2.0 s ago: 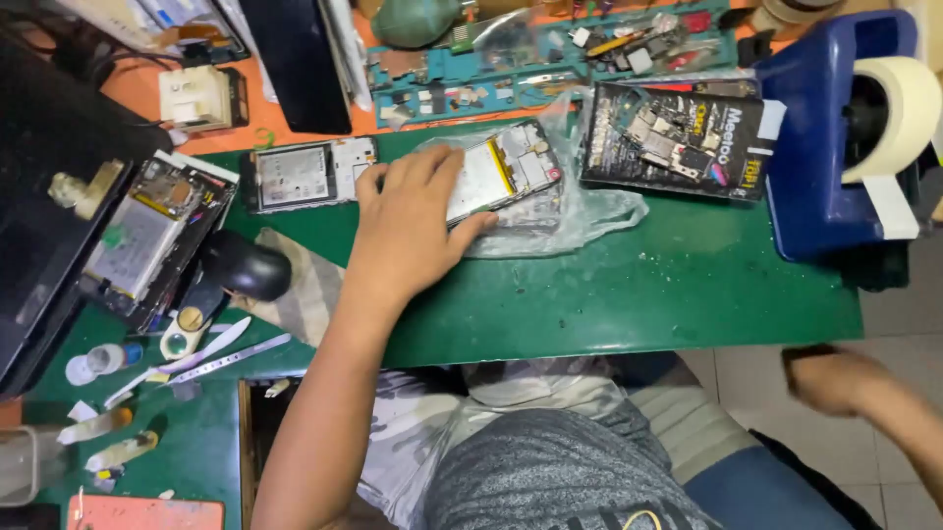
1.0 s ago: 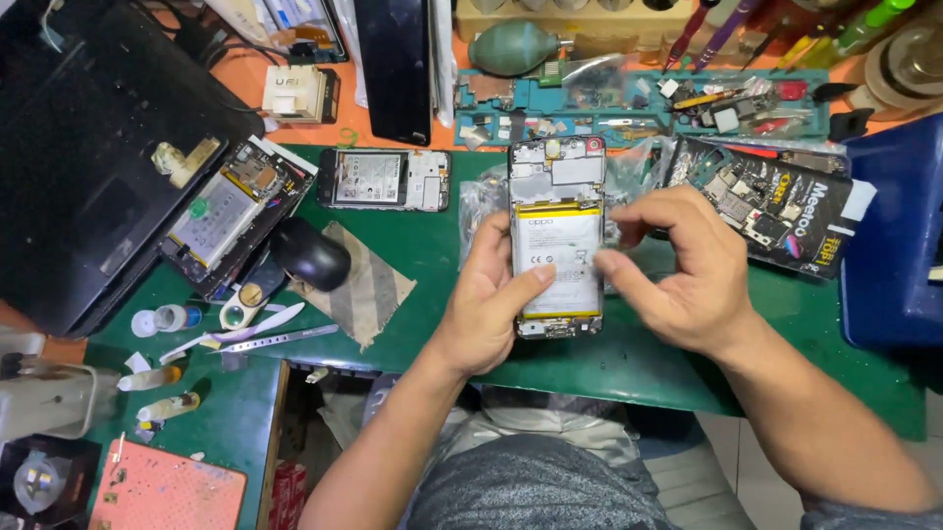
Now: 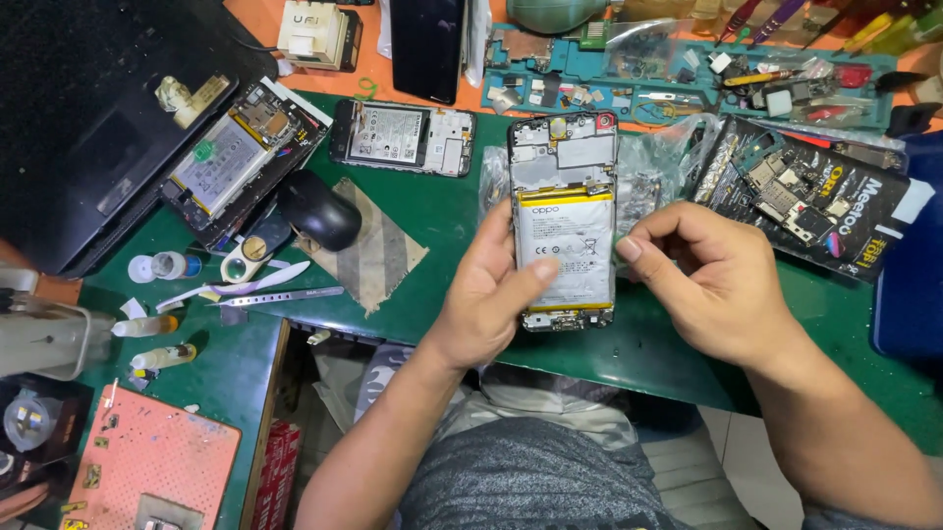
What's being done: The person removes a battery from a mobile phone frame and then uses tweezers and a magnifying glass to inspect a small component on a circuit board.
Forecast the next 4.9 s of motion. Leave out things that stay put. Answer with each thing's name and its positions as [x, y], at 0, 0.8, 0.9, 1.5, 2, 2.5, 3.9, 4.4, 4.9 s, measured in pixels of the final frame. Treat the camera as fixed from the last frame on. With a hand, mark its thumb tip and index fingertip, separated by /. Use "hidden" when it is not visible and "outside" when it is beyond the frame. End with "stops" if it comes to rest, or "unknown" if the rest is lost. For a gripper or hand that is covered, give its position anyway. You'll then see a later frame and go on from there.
opened phone frame: [564, 221] [574, 210] [572, 215] [587, 208] [595, 223] [608, 192] [595, 198] stops
silver battery with yellow tape: [566, 250] [569, 243] [568, 246] [571, 256] [568, 253] [504, 255] [614, 477] [563, 384] [590, 288]
left hand: [553, 264]/[548, 192] [614, 280]/[521, 150] [608, 284]/[520, 153] [609, 297]/[535, 161] [608, 291]/[545, 165] [510, 274]/[503, 164] [537, 359]/[628, 311] [567, 439]/[654, 407] [568, 303]/[548, 240]
right hand: [628, 247]/[632, 251] [632, 248]/[628, 255] [630, 251]/[626, 258] [615, 268]/[616, 287] [624, 282]/[606, 275] [645, 221]/[651, 195] [707, 312]/[695, 266] [728, 298]/[696, 260] [614, 286]/[618, 252]

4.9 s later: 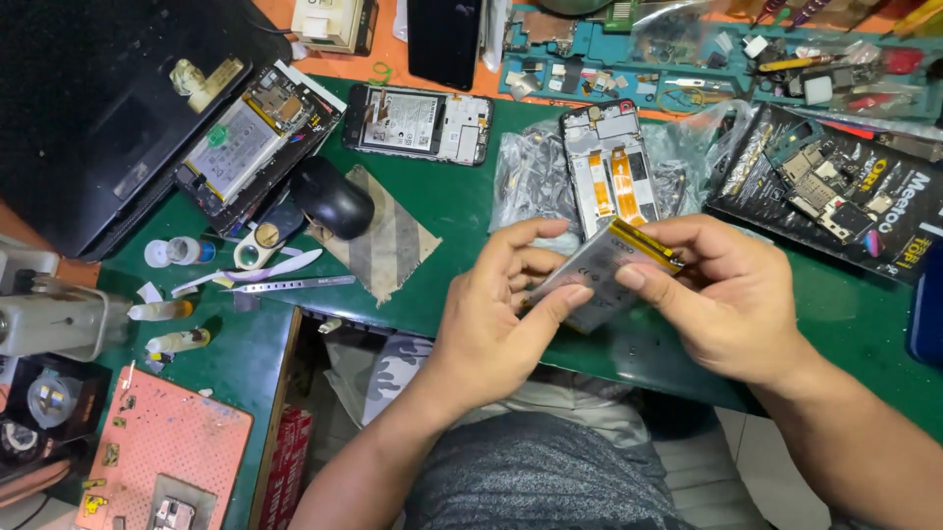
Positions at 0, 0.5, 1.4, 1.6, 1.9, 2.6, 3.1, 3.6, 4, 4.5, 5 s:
silver battery with yellow tape: [604, 277] [595, 289] [554, 302] [556, 307] [558, 311] [551, 293] [539, 288] [556, 292] [568, 293] [541, 302] [561, 327]
left hand: [580, 291]/[561, 227] [566, 298]/[562, 270] [552, 300]/[555, 267] [541, 299]/[546, 262] [538, 300]/[545, 259] [534, 345]/[549, 345] [526, 332]/[545, 339] [532, 316]/[558, 323] [560, 341]/[577, 338] [563, 309]/[555, 283] [567, 319]/[549, 303]
right hand: [629, 275]/[634, 241] [653, 279]/[659, 258] [627, 299]/[616, 293] [631, 307]/[625, 306] [635, 314]/[629, 314] [621, 301]/[624, 283] [622, 321]/[623, 310] [644, 306]/[640, 299] [628, 304]/[636, 256] [598, 301]/[588, 269] [639, 255]/[606, 253]

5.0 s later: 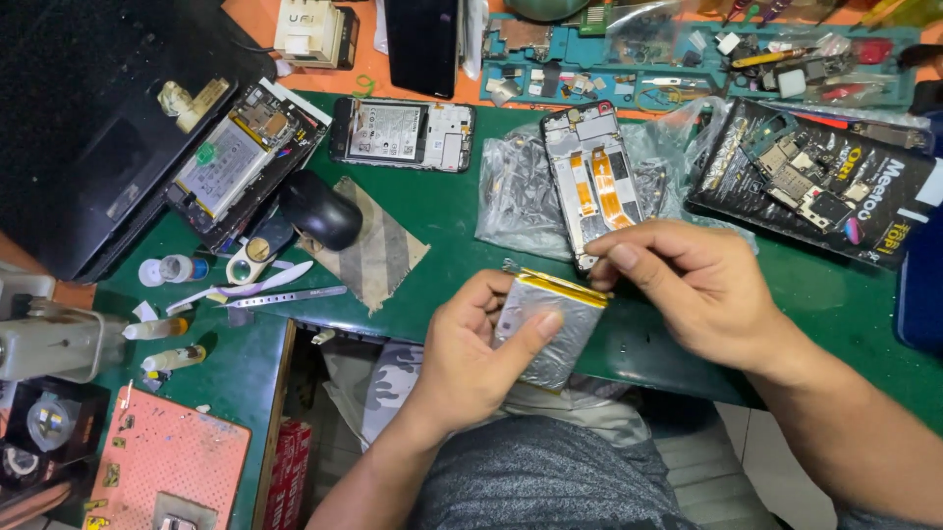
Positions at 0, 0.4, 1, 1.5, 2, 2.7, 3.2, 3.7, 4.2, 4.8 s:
silver battery with yellow tape: [548, 327] [530, 325] [582, 302] [580, 316] [560, 322] [563, 334] [546, 305] [528, 319] [544, 331] [577, 313]
left hand: [553, 319]/[536, 303] [543, 320]/[533, 296] [575, 304]/[583, 265] [602, 324]/[609, 283] [574, 323]/[567, 281] [574, 332]/[578, 293] [559, 309]/[560, 272] [540, 310]/[539, 273] [546, 334]/[559, 287] [561, 295]/[600, 308]
right hand: [622, 253]/[590, 252] [587, 323]/[581, 303] [590, 295]/[605, 292] [626, 281]/[641, 290] [600, 291]/[610, 266] [608, 289]/[605, 298] [585, 275]/[596, 278] [590, 301]/[589, 277] [608, 317]/[602, 329] [647, 261]/[621, 287]

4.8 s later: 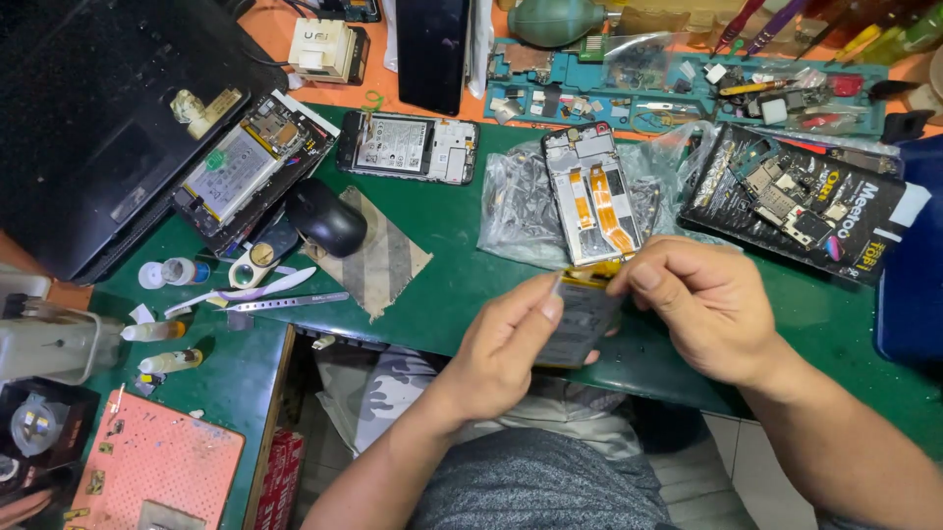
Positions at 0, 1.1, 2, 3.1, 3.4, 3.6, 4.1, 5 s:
silver battery with yellow tape: [575, 318] [553, 334] [542, 324] [540, 310] [543, 324] [549, 336] [562, 346] [569, 345]
left hand: [560, 299]/[596, 314] [566, 308]/[573, 325] [562, 321]/[568, 306] [547, 289]/[557, 266] [546, 294]/[546, 258] [558, 314]/[558, 267] [565, 325]/[567, 275] [572, 321]/[554, 338]
right hand: [641, 269]/[615, 295] [587, 312]/[593, 310] [599, 318]/[595, 310] [567, 295]/[575, 282] [591, 325]/[592, 298] [585, 301]/[583, 301] [597, 306]/[595, 327] [596, 298]/[601, 311]

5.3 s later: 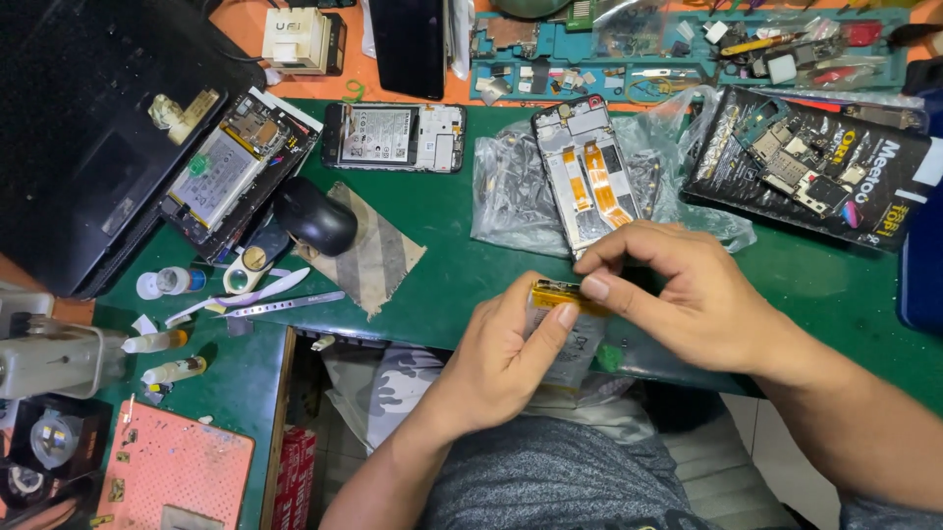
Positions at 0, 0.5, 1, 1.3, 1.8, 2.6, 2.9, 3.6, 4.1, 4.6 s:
silver battery with yellow tape: [567, 336] [582, 321] [594, 293] [586, 314] [598, 330] [600, 309] [594, 309] [606, 319] [621, 339] [630, 356]
red alligator clip lead: hidden hidden hidden hidden hidden [735, 412] [666, 400] [702, 324] [710, 324] [702, 327]
black alligator clip lead: hidden hidden hidden hidden hidden [712, 426] [670, 418] [711, 365] [746, 346] [741, 353]
left hand: [569, 311]/[553, 324] [586, 302]/[563, 316] [562, 269]/[576, 276] [578, 281]/[593, 285] [599, 314]/[613, 293] [599, 286]/[615, 251] [597, 277]/[610, 269] [608, 297]/[629, 263] [624, 328]/[620, 323] [631, 352]/[613, 348]
right hand: [589, 284]/[583, 272] [611, 270]/[582, 270] [622, 263]/[624, 267] [702, 279]/[702, 254] outside [764, 397]/[765, 378] [686, 397]/[657, 398] [745, 324]/[732, 313] [709, 337]/[747, 325] [706, 335]/[718, 284]

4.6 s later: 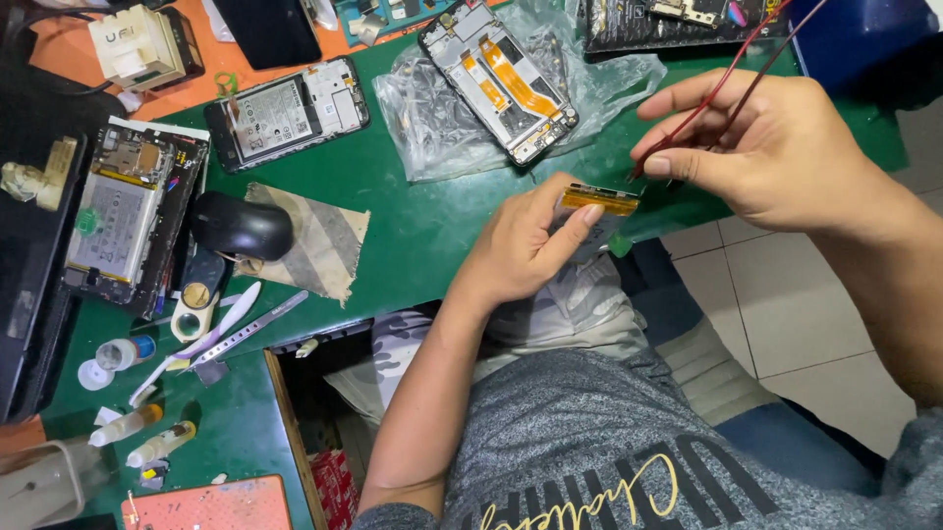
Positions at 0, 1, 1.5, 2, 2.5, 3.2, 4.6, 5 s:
black alligator clip lead: [687, 171] [676, 166] [679, 171] [687, 239] [638, 152] [610, 156] [609, 167] [612, 164]
left hand: [593, 212]/[577, 220] [598, 213]/[571, 224] [598, 219]/[589, 212] [591, 209]/[582, 208] [595, 214]/[581, 214] [596, 213]/[581, 217] [600, 216]/[567, 228] [599, 224]/[596, 207]
right hand: [651, 168]/[643, 119] [635, 207]/[625, 140] [629, 201]/[628, 145] [709, 222]/[689, 233] [627, 168]/[620, 145] [607, 161]/[610, 134] [669, 243]/[687, 238] [597, 227]/[600, 220]

